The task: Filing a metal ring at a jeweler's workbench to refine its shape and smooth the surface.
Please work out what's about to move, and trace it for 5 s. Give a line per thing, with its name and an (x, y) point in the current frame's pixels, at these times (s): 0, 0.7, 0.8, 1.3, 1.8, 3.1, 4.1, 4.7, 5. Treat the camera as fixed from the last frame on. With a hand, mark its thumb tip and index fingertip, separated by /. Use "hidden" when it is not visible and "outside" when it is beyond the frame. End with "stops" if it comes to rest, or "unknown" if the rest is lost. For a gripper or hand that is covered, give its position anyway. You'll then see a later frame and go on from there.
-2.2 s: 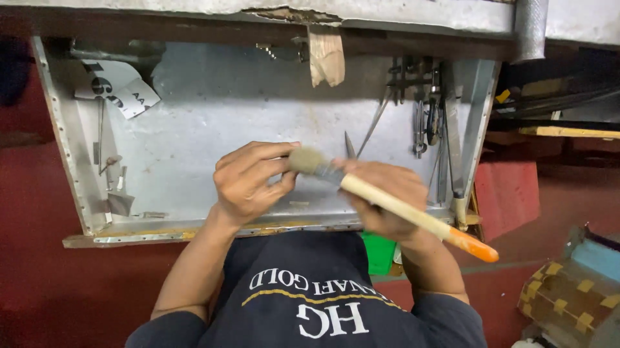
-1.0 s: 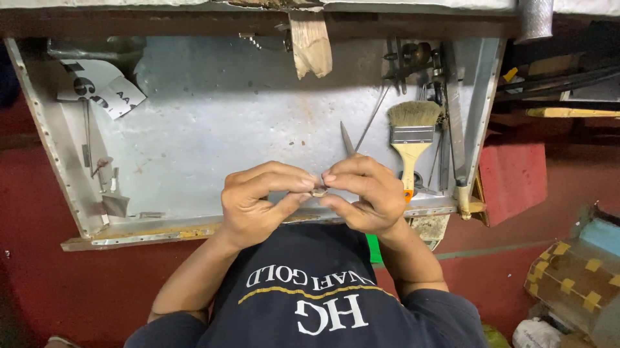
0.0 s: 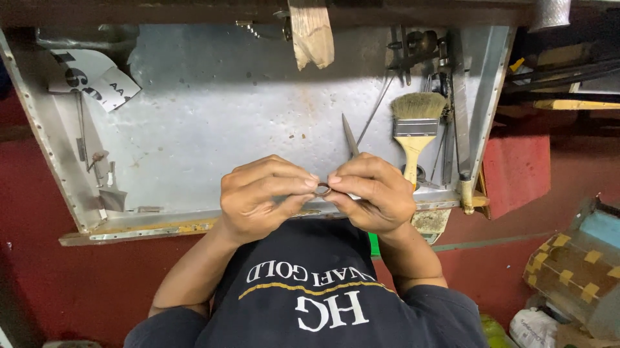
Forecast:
small metal ring: (322, 189) (315, 183) (315, 183) (316, 181) (322, 180) (319, 182) (300, 184) (312, 184) (318, 184)
tapered half-round metal file: (352, 144) (352, 144) (352, 144) (352, 144) (352, 144) (352, 144) (358, 161) (379, 181) (346, 198)
left hand: (313, 188)/(317, 186) (319, 189)/(308, 166) (319, 190)/(297, 157) (315, 186)/(289, 147) (313, 179)/(317, 171) (310, 181)/(315, 175) (294, 183)/(297, 179) (315, 185)/(298, 178) (312, 185)/(314, 178)
right hand: (329, 191)/(327, 183) (337, 176)/(335, 169) (338, 175)/(335, 168) (331, 181)/(329, 175) (330, 180)/(326, 175) (329, 182)/(325, 175) (361, 189)/(374, 176) (339, 191)/(344, 178) (324, 185)/(325, 182)

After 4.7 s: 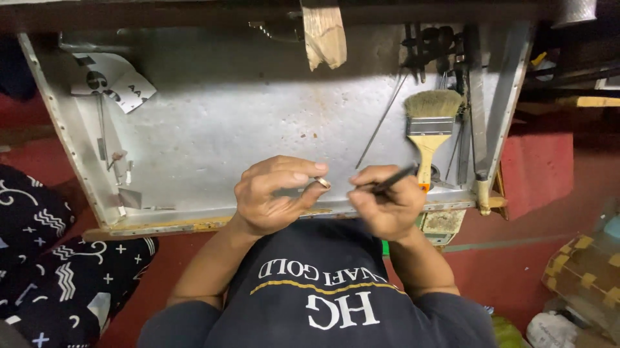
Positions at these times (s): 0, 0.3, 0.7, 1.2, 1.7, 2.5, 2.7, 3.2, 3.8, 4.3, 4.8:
small metal ring: (324, 183) (329, 183) (328, 183) (328, 180) (313, 177) (319, 186) (324, 182) (323, 176) (315, 76) (320, 74) (324, 71)
tapered half-round metal file: (392, 180) (358, 197) (390, 153) (392, 163) (415, 143) (382, 162) (400, 159) (394, 150) (376, 113) (336, 98) (357, 106)
left hand: (327, 184)/(310, 176) (324, 184)/(326, 177) (317, 183)/(320, 182) (317, 183)/(318, 180) (317, 185)/(290, 148) (311, 192)/(319, 184) (318, 194)/(314, 174) (319, 183)/(322, 177) (305, 85)/(316, 78) (312, 81)/(320, 78) (312, 75)/(322, 76)
right hand: (351, 190)/(356, 177) (336, 184)/(337, 181) (333, 177)/(335, 168) (335, 174)/(336, 170) (356, 159)/(358, 151) (332, 178)/(336, 163) (337, 176)/(340, 169) (331, 176)/(336, 163) (377, 148)/(387, 121) (352, 142)/(344, 120) (369, 150)/(365, 131)

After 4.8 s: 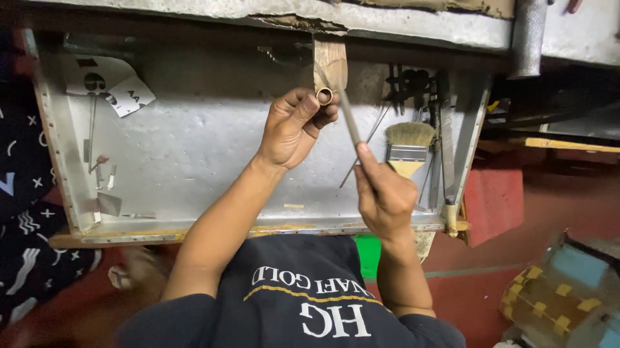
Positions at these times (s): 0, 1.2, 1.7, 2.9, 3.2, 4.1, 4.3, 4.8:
tapered half-round metal file: (353, 129) (346, 120) (347, 122) (340, 110) (324, 93) (340, 111) (328, 98) (315, 87)
right hand: (360, 168)/(359, 150) (360, 161)/(358, 145) (361, 160)/(357, 143) (359, 143)/(350, 129) (348, 131)/(337, 115) (358, 145)/(350, 133) (349, 136)/(340, 121) (339, 127)/(328, 111)

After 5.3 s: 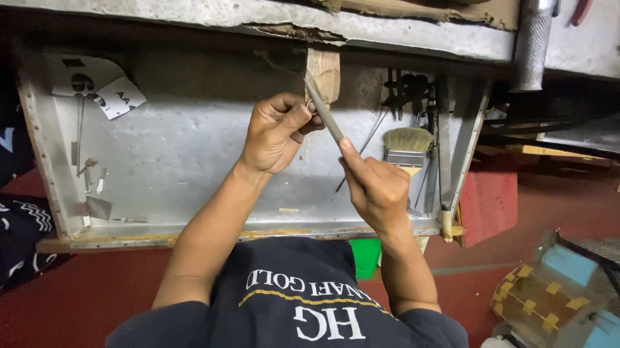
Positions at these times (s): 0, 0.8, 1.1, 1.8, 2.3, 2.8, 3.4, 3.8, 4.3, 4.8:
small metal ring: (311, 106) (318, 104) (319, 108) (321, 107) (323, 108) (319, 110) (319, 107) (319, 107) (321, 109) (320, 134)
tapered half-round metal file: (330, 123) (329, 111) (321, 101) (341, 124) (341, 124) (326, 107) (334, 114) (330, 110) (333, 114) (344, 109)
left hand: (306, 111)/(309, 110) (316, 106)/(321, 105) (317, 108)/(318, 108) (311, 107)/(317, 111) (314, 107)/(318, 111) (313, 107)/(319, 110) (312, 106)/(317, 109) (313, 105)/(319, 108) (314, 107)/(318, 111) (319, 137)/(318, 135)
right hand: (347, 158)/(342, 144) (347, 148)/(343, 136) (342, 139)/(336, 125) (361, 162)/(356, 152) (362, 161)/(355, 151) (348, 142)/(341, 130) (355, 148)/(346, 138) (355, 147)/(346, 136) (358, 150)/(348, 136) (359, 149)/(356, 134)

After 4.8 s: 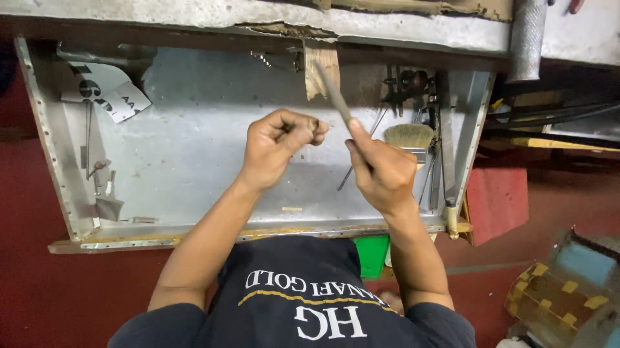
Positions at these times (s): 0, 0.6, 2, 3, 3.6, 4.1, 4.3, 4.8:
small metal ring: (315, 127) (318, 137) (319, 102) (314, 102) stops
tapered half-round metal file: (338, 101) (346, 105) (306, 91) (337, 122) (334, 122) (332, 116) (310, 92) (312, 89)
left hand: (313, 129)/(313, 128) (319, 134)/(320, 128) (306, 101)/(314, 104) (304, 102)/(310, 107) (307, 102)/(310, 106) (305, 103)/(311, 108) (306, 100)/(313, 106) (313, 106)/(316, 105)
right hand: (354, 141)/(350, 125) (342, 146)/(347, 134) (330, 127)/(323, 113) (357, 154)/(351, 146) (350, 157)/(348, 145) (349, 148)/(342, 136) (337, 130)/(328, 116) (337, 128)/(328, 115)

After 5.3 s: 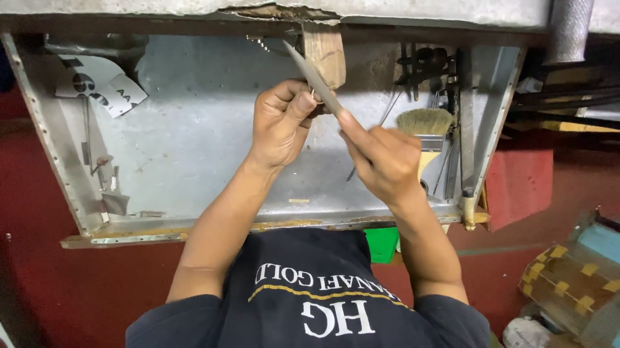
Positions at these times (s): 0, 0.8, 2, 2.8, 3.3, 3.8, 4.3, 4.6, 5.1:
tapered half-round metal file: (322, 88) (331, 103) (333, 112) (337, 110) (340, 116) (318, 85) (316, 80) (317, 86) (318, 81)
right hand: (347, 125)/(339, 115) (340, 138)/(339, 127) (337, 148)/(339, 138) (348, 144)/(348, 133) (348, 151)/(348, 142) (332, 127)/(329, 114) (334, 123)/(333, 110) (336, 127)/(336, 115) (340, 125)/(338, 112)

